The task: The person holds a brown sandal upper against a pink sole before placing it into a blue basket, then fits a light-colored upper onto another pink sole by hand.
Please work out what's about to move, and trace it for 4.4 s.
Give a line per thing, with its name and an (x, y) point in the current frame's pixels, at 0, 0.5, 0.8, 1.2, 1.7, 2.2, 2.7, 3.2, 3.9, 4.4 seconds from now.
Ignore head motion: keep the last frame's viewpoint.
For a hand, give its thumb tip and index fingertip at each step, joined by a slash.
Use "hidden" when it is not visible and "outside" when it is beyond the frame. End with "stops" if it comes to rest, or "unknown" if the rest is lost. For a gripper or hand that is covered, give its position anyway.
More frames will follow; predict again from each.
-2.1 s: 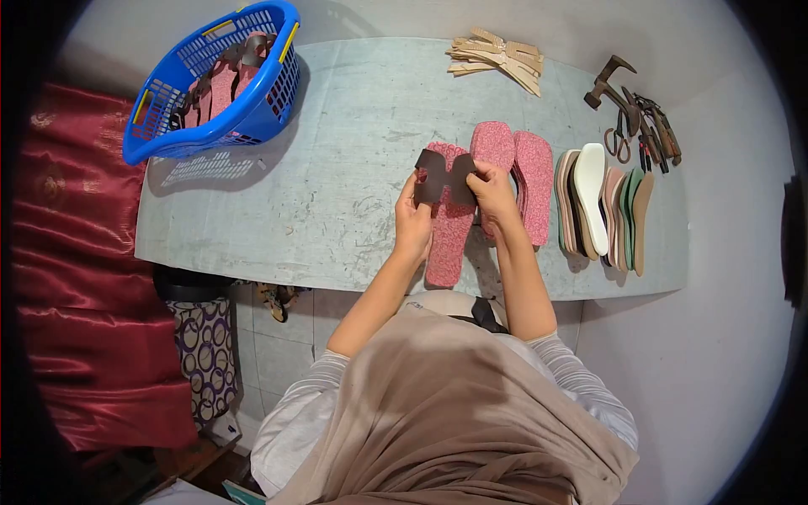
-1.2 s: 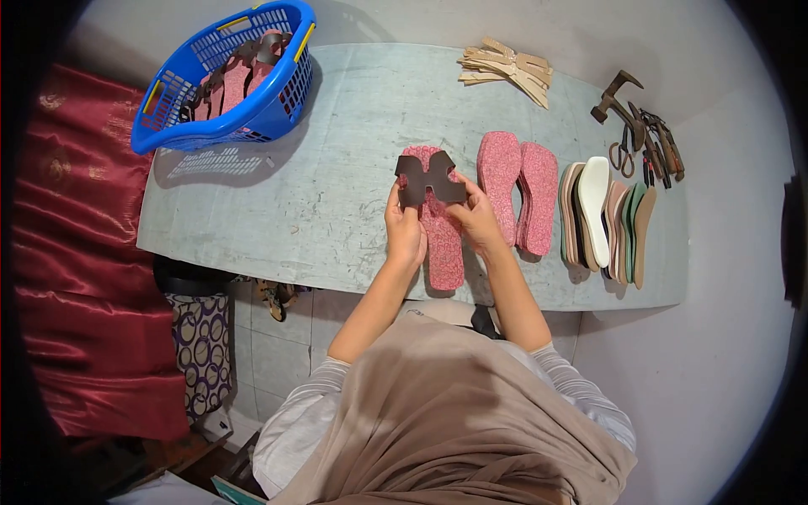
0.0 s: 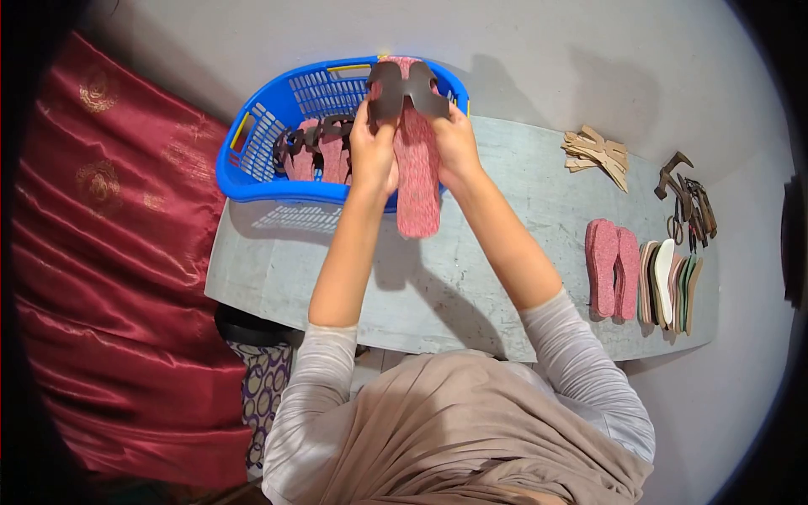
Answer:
left hand: (398, 107)/(386, 87) (406, 102)/(401, 91) (407, 107)/(405, 99) (408, 111)/(407, 104) (410, 115)/(407, 107) (408, 118)/(390, 111) (410, 117)/(378, 110) (412, 117)/(380, 114) (417, 125)/(380, 119) (411, 125)/(373, 124)
right hand: (419, 109)/(415, 97) (416, 104)/(414, 96) (418, 111)/(420, 102) (413, 118)/(418, 108) (412, 119)/(441, 105) (410, 143)/(428, 117) (408, 143)/(421, 117) (405, 147)/(418, 119) (411, 146)/(420, 137) (424, 115)/(433, 102)

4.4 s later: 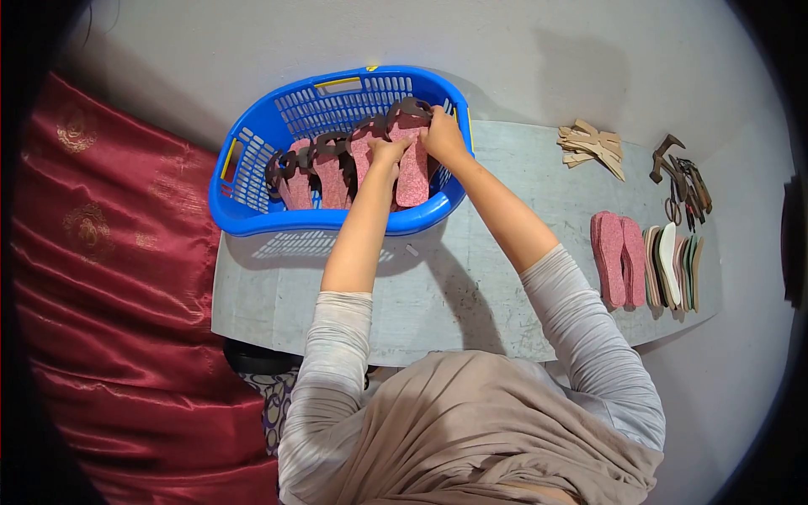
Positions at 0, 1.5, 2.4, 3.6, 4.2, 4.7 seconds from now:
pink speckled sole: (412, 153) (418, 124) (474, 234) (464, 255) (464, 264) (458, 261)
brown H-shaped sandal upper: (409, 110) (403, 74) (456, 192) (457, 213) (466, 233) (462, 230)
left hand: (411, 138)/(370, 140) (408, 114)/(403, 106) (392, 178)/(393, 167) (434, 218)/(440, 208) (443, 229)/(445, 214) (439, 222)/(441, 211)
right hand: (425, 127)/(433, 113) (448, 101)/(440, 86) (486, 208)/(479, 195) (479, 238)/(486, 214) (502, 253)/(500, 196) (489, 253)/(479, 219)

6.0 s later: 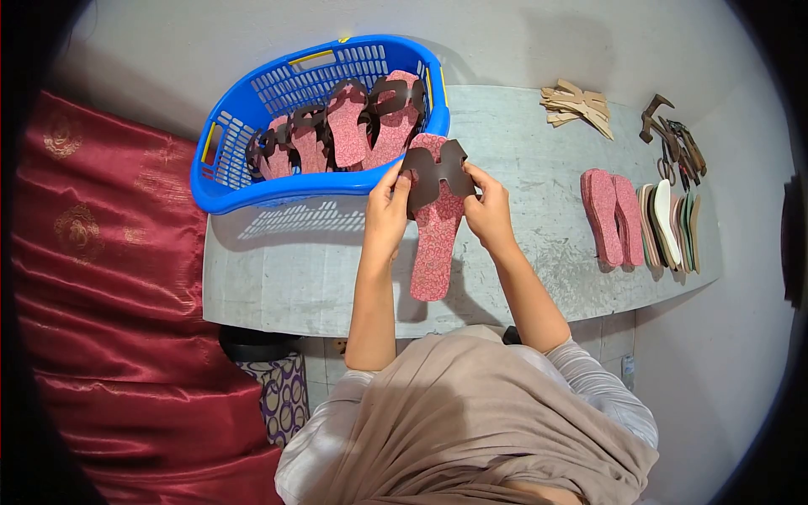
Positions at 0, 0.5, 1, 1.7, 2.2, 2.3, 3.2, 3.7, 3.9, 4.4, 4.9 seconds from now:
pink speckled sole: (437, 215) (433, 216) (425, 215) (427, 216) (430, 217) (430, 216) (441, 216) (441, 210) (443, 207) (452, 203) (445, 209)
brown H-shaped sandal upper: (437, 173) (431, 172) (416, 176) (422, 178) (419, 175) (417, 174) (426, 168) (438, 171) (444, 170) (457, 158) (439, 166)
left hand: (407, 173)/(412, 159) (424, 214)/(406, 162) (410, 206)/(393, 171) (414, 208)/(398, 172) (411, 205)/(397, 171) (410, 205)/(394, 170) (423, 205)/(400, 169) (427, 200)/(404, 168) (431, 202)/(417, 171) (425, 199)/(413, 184) (430, 199)/(425, 185)
right hand: (471, 195)/(463, 163) (465, 195)/(454, 163) (457, 195)/(444, 161) (459, 197)/(450, 151) (451, 196)/(440, 171) (452, 196)/(445, 171) (464, 189)/(452, 171) (453, 197)/(451, 189) (457, 195)/(455, 188) (469, 188)/(465, 185) (457, 193)/(454, 190)

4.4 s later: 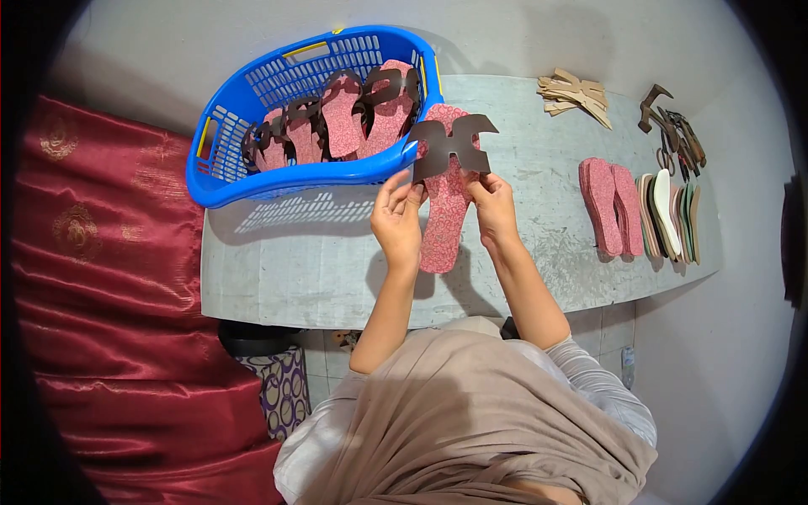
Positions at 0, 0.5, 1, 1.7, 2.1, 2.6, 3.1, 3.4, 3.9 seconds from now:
pink speckled sole: (447, 191) (439, 196) (441, 193) (455, 200) (458, 193) (467, 200) (460, 211) (459, 213) (456, 219)
brown H-shaped sandal upper: (451, 145) (433, 153) (440, 153) (441, 152) (451, 152) (458, 153) (451, 166) (446, 167) (441, 178)
left hand: (419, 186)/(407, 172) (424, 187)/(419, 173) (430, 184)/(428, 175) (442, 188)/(439, 191) (456, 195)/(431, 172) (391, 166)/(379, 151) (421, 176)/(425, 159) (414, 178)/(418, 156) (420, 187)/(423, 172)
right hand: (464, 175)/(460, 173) (451, 180)/(449, 177) (453, 182)/(452, 173) (463, 181)/(467, 172) (465, 188)/(460, 182) (466, 189)/(458, 192) (457, 201)/(452, 200) (455, 201)/(450, 201) (450, 205)/(446, 202)

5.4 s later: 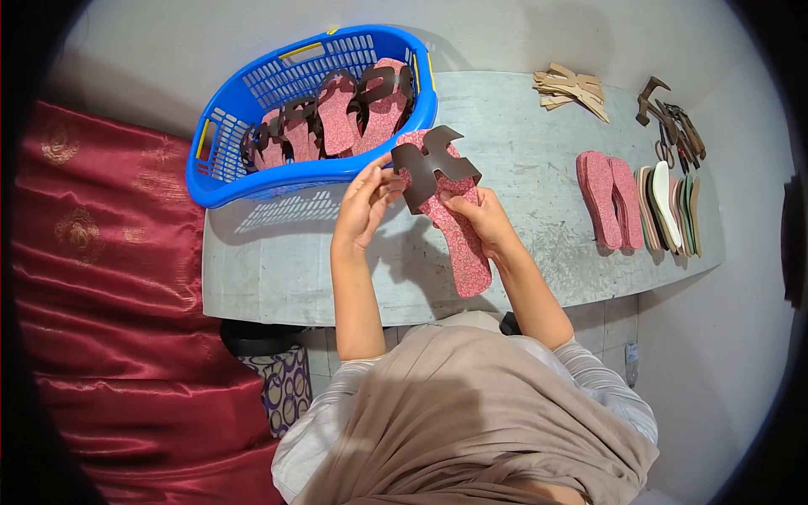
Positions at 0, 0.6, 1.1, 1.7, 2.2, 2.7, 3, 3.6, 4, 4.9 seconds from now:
pink speckled sole: (452, 212) (445, 219) (450, 209) (441, 210) (453, 217) (451, 222) (449, 222) (459, 225) (449, 221) (433, 208)
brown H-shaped sandal upper: (431, 163) (424, 172) (438, 158) (430, 166) (450, 180) (446, 183) (445, 184) (456, 188) (449, 188) (423, 166)
left hand: (378, 169)/(391, 157) (433, 176)/(438, 159) (411, 200)/(428, 170) (431, 184)/(428, 174) (448, 193)/(447, 185) (444, 198)/(441, 188) (442, 194)/(442, 188) (456, 196)/(453, 186) (449, 197)/(447, 185) (422, 180)/(418, 169)
right hand: (445, 199)/(440, 198) (443, 205)/(436, 202) (447, 194)/(442, 194) (443, 205)/(443, 207) (480, 151)/(468, 136) (470, 165)/(464, 152) (474, 176)/(464, 151) (475, 187)/(462, 170) (469, 189)/(456, 176) (452, 195)/(445, 176)

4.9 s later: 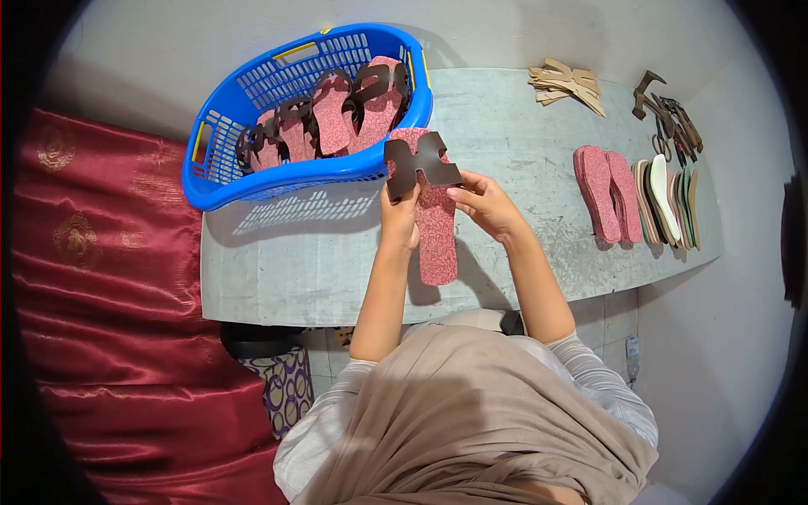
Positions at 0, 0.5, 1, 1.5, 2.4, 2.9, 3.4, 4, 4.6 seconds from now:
pink speckled sole: (431, 206) (441, 199) (442, 205) (437, 209) (443, 209) (415, 189) (407, 184) (366, 104) (373, 109)
brown H-shaped sandal upper: (419, 163) (432, 163) (430, 156) (430, 168) (437, 172) (402, 148) (396, 143) (359, 56) (372, 66)
left hand: (419, 178)/(414, 167) (429, 179)/(421, 165) (427, 182)/(416, 168) (427, 190)/(409, 165) (433, 189)/(413, 159) (396, 162)/(377, 138) (391, 156)/(373, 133) (355, 76)/(338, 59) (368, 85)/(362, 76)
right hand: (449, 192)/(441, 173) (456, 174)/(452, 167) (454, 179)/(449, 170) (455, 195)/(476, 138) (459, 194)/(454, 155) (429, 169)/(413, 132) (424, 165)/(403, 130) (382, 84)/(378, 58) (380, 78)/(383, 66)

